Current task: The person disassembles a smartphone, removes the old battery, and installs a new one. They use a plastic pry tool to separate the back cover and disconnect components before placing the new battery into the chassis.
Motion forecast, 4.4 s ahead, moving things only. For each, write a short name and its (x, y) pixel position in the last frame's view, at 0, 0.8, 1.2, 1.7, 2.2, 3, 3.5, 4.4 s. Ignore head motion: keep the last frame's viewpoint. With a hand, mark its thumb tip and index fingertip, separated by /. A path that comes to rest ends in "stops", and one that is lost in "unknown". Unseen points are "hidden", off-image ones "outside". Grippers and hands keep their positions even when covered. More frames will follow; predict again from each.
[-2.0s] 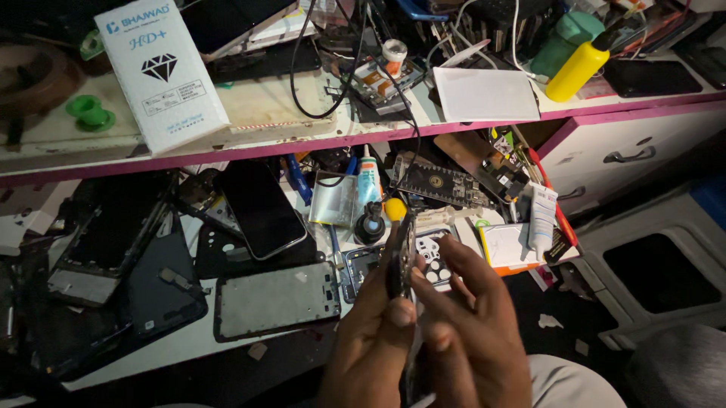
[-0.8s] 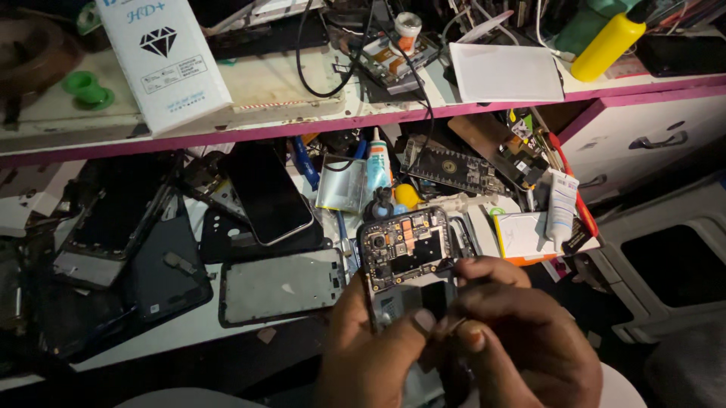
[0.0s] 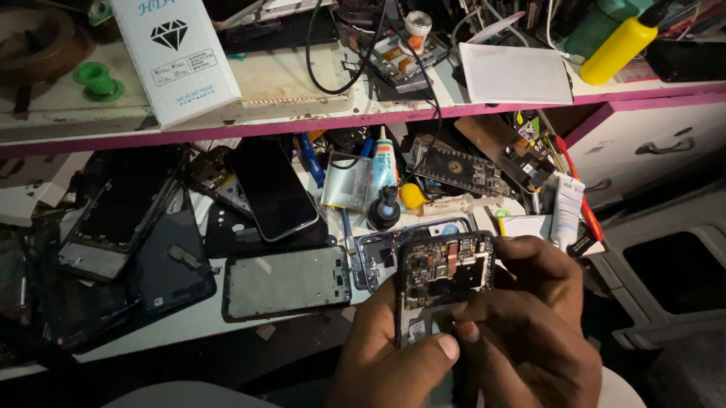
opened smartphone chassis: (442, 321) (433, 316) (420, 314) (436, 318) (437, 317) (440, 322) (455, 332) (467, 337)
left hand: (440, 348)/(453, 275) (432, 331)/(456, 273) (424, 331)/(432, 261) (439, 343)/(451, 269) (432, 342)/(446, 273) (433, 319)/(455, 285) (446, 340)/(468, 293) (456, 358)/(484, 288)
right hand: (462, 325)/(465, 311) (483, 345)/(488, 354) (479, 342)/(471, 339) (461, 323)/(464, 307) (448, 316)/(455, 300) (444, 318)/(459, 303) (474, 330)/(567, 268) (486, 337)/(531, 254)

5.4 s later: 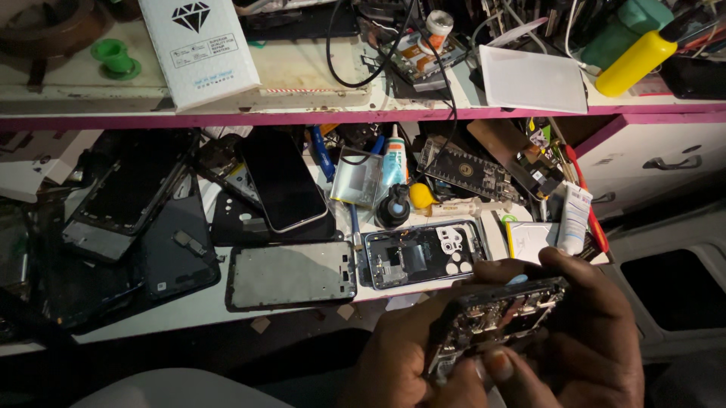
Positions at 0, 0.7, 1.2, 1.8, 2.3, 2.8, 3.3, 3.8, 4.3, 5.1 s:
opened smartphone chassis: (485, 345) (473, 338) (440, 309) (443, 305) (453, 291) (457, 289) (453, 291) (448, 284) (451, 284) (440, 281)
left hand: (467, 361)/(492, 297) (471, 363)/(496, 283) (418, 318)/(429, 252) (412, 318)/(424, 242) (418, 313)/(435, 234) (419, 303)/(447, 227) (420, 299)/(451, 250) (421, 307)/(442, 265) (413, 294)/(444, 253) (415, 284)/(439, 272)
right hand: (494, 344)/(553, 258) (489, 329)/(526, 272) (478, 330)/(498, 336) (490, 319)/(511, 322) (463, 316)/(482, 288) (461, 312)/(491, 283) (458, 318)/(470, 289) (458, 310)/(466, 286) (461, 309)/(471, 286) (448, 304)/(450, 277)

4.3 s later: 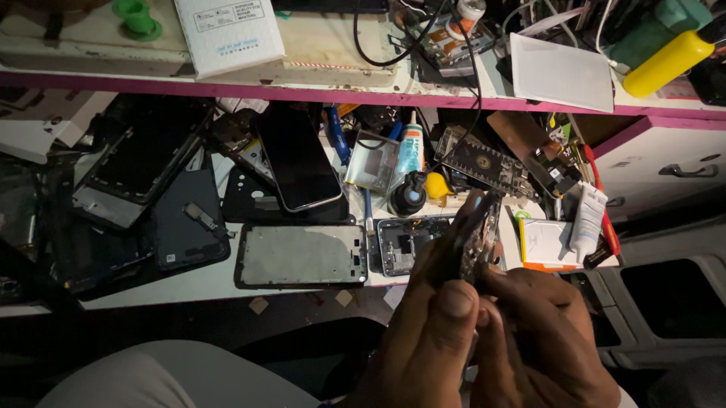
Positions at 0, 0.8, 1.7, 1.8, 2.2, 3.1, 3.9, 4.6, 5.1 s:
opened smartphone chassis: (476, 278) (464, 273) (474, 292) (491, 299) (531, 321) (544, 321) (522, 326) (526, 331) (505, 304)
left hand: (443, 283)/(470, 246) (440, 275)/(460, 265) (432, 279)/(487, 247) (439, 292)/(498, 246) (494, 325)/(551, 272) (523, 351)/(578, 287) (495, 335)/(548, 278) (516, 356)/(554, 277) (503, 354)/(498, 228)
right hand: (482, 304)/(495, 281) (472, 297)/(477, 270) (520, 326)/(495, 286) (545, 332)/(521, 293) (511, 360)/(527, 259) (518, 367)/(514, 291) (506, 350)/(498, 282) (515, 351)/(501, 272) (520, 298)/(517, 259)

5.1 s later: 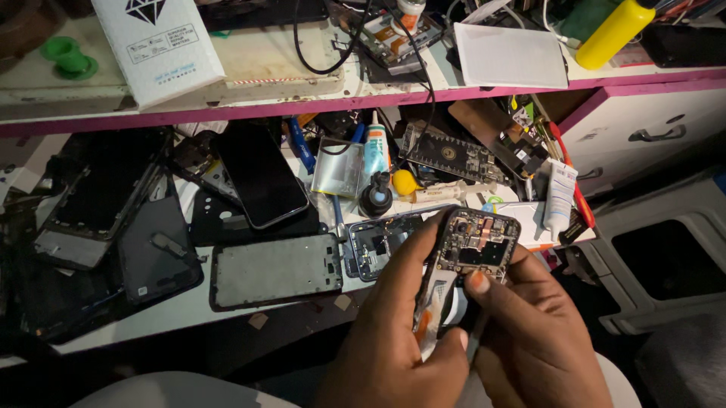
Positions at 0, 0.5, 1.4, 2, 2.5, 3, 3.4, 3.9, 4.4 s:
opened smartphone chassis: (463, 289) (452, 296) (454, 282) (473, 290) (486, 291) (476, 292) (463, 290) (386, 247) (385, 267)
clear adhesive film with orange tab: (431, 308) (418, 306) hidden hidden hidden hidden hidden (381, 292) (390, 316)
left hand: (461, 339)/(446, 216) (451, 308)/(423, 215) (442, 284)/(439, 237) (452, 305)/(458, 252) (460, 307)/(468, 253) (454, 308)/(460, 253) (448, 299)/(451, 248) (346, 256)/(357, 205) (315, 253)/(384, 233)
right hand: (478, 281)/(474, 243) (487, 275)/(466, 229) (464, 291)/(458, 232) (477, 308)/(471, 250) (483, 310)/(471, 259) (486, 308)/(474, 260) (475, 300)/(462, 253) (393, 326)/(408, 274) (409, 317)/(410, 300)

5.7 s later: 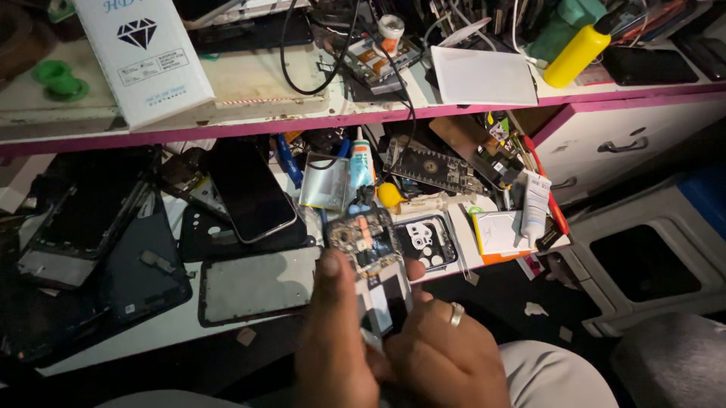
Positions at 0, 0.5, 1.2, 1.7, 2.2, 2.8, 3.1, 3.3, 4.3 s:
opened smartphone chassis: (380, 289) (327, 304) (318, 293) (330, 293) (336, 291) (339, 292) (336, 297) (344, 294) (352, 300)
white battery with yellow and orange edges: (503, 235) (503, 235) (503, 235) (503, 235) (503, 235) (502, 246) (503, 254) (512, 255) (533, 274)
clear adhesive film with orange tab: (377, 341) (503, 307) (655, 266) (665, 253) (566, 285) hidden hidden hidden hidden
white glue tube: (534, 209) (534, 209) (534, 209) (534, 209) (534, 209) (534, 209) (534, 209) (534, 209) (559, 209)
left hand: (318, 255)/(370, 249) (221, 248)/(314, 228) (233, 243)/(334, 217) (237, 251)/(332, 222) (245, 248)/(334, 223) (253, 249)/(337, 225) (254, 246)/(353, 224) (257, 246)/(346, 226) (271, 244)/(363, 225)
right hand: (371, 355)/(390, 351) (415, 340)/(436, 325) (697, 257)/(725, 249) (682, 268)/(719, 255) (659, 259)/(653, 262) (500, 258)/(523, 258) (513, 270)/(517, 267) (530, 277)/(533, 269) (526, 275)/(516, 227)

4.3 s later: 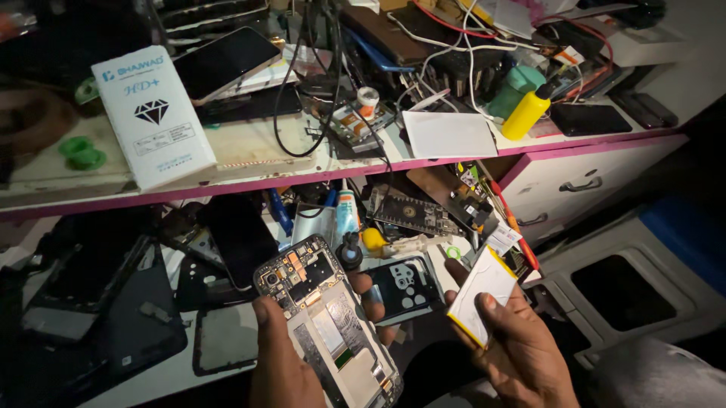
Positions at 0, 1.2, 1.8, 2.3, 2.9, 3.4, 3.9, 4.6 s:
opened smartphone chassis: (329, 332) (351, 332) (362, 338) (375, 343) (376, 345) (375, 344) (376, 338) (370, 325)
white battery with yellow and orange edges: (482, 297) (445, 304) (467, 292) (445, 303) (423, 314) (428, 306) (430, 309) (418, 336)
left hand: (254, 285)/(338, 262) (368, 320)/(349, 277) (364, 337)/(343, 283) (387, 337)/(388, 308) (394, 329)/(389, 320) (386, 322)/(380, 318) (389, 325)/(384, 326) (335, 295)/(309, 259)
right hand: (488, 299)/(478, 255) (463, 302)/(442, 280) (478, 294)/(482, 267) (453, 304)/(457, 276) (438, 320)/(450, 286) (450, 299)/(459, 273) (454, 303)/(459, 276) (437, 320)/(434, 279)

